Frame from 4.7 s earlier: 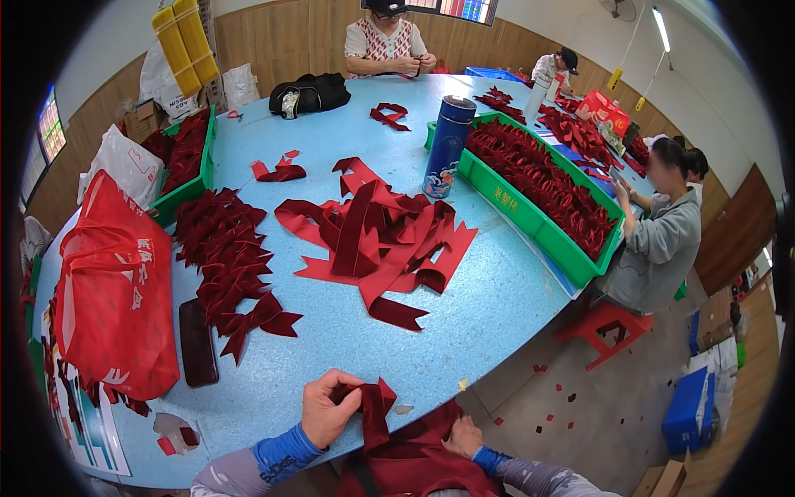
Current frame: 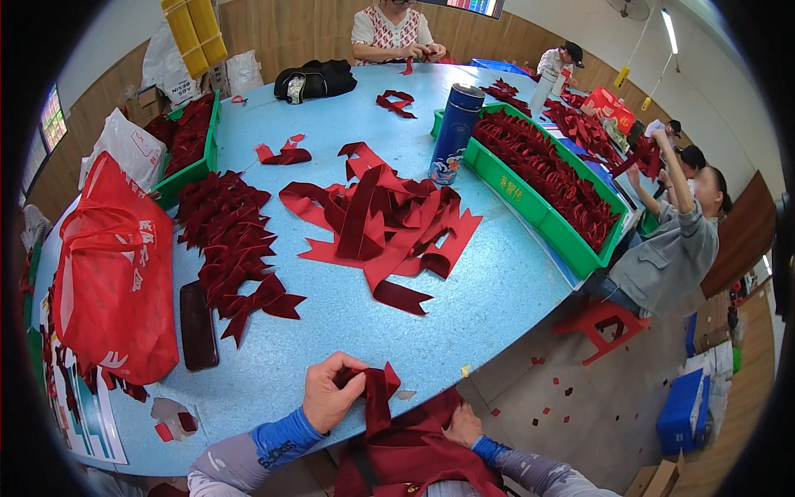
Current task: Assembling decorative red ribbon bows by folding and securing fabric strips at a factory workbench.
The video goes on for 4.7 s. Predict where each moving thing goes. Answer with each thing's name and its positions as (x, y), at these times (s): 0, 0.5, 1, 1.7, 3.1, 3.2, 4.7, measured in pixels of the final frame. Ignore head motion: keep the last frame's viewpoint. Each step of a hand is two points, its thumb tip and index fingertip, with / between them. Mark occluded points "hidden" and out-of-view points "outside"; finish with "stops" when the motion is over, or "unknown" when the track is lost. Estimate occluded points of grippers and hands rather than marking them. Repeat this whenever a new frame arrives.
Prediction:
dark red velvet ribbon strip: hidden (376, 395) (377, 395) (378, 395) (379, 396) (378, 396) (341, 424)

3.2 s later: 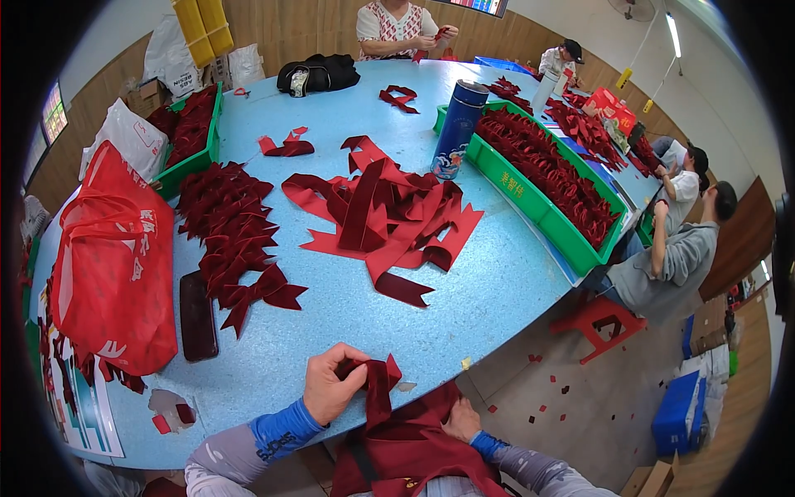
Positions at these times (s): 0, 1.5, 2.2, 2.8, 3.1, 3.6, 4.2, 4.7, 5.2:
dark red velvet ribbon strip: (379, 388) (342, 415) (330, 414) (325, 397) (331, 396) (338, 398) (341, 402) (342, 400) (352, 395)
left hand: (365, 368)/(366, 363) (322, 392)/(318, 393) (315, 399)/(308, 410) (297, 362)/(296, 368) (302, 359)/(302, 368) (320, 368)/(321, 373) (330, 380)/(331, 373) (335, 378)/(337, 371) (345, 368)/(346, 357)
right hand: (438, 421)/(455, 400) (438, 421)/(455, 402) (364, 450)/(362, 429) outside outside outside outside outside (361, 423)/(359, 405)

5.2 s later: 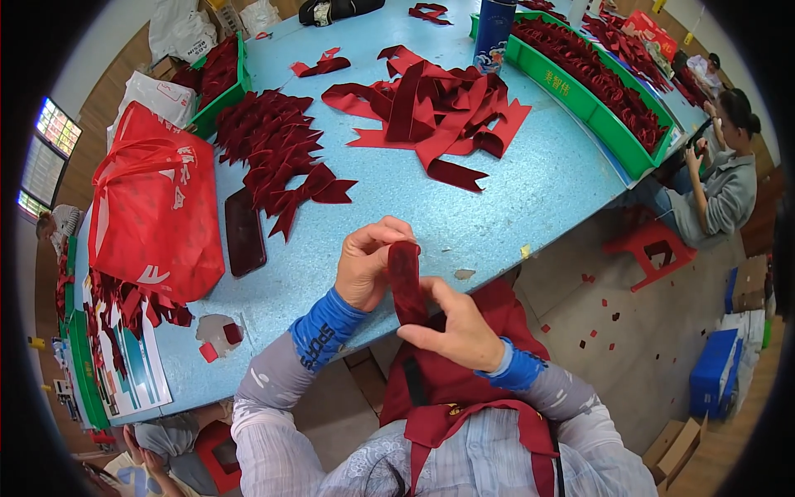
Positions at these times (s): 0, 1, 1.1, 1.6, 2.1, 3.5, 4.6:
dark red velvet ribbon strip: (406, 283) (456, 229) (456, 232) (450, 247) (447, 241) (443, 267) (450, 275)
left hand: (399, 252)/(400, 239) (404, 253)/(406, 243) (405, 254)/(406, 244) (406, 255)/(406, 243) (408, 258)/(412, 247) (422, 270)/(425, 261) (433, 292)/(437, 283)
right hand: (416, 317)/(413, 296) (526, 214)/(510, 191) (519, 208)/(527, 180) (432, 284)/(440, 256) (426, 303)/(430, 284) (435, 284)/(448, 250) (465, 269)/(453, 260)

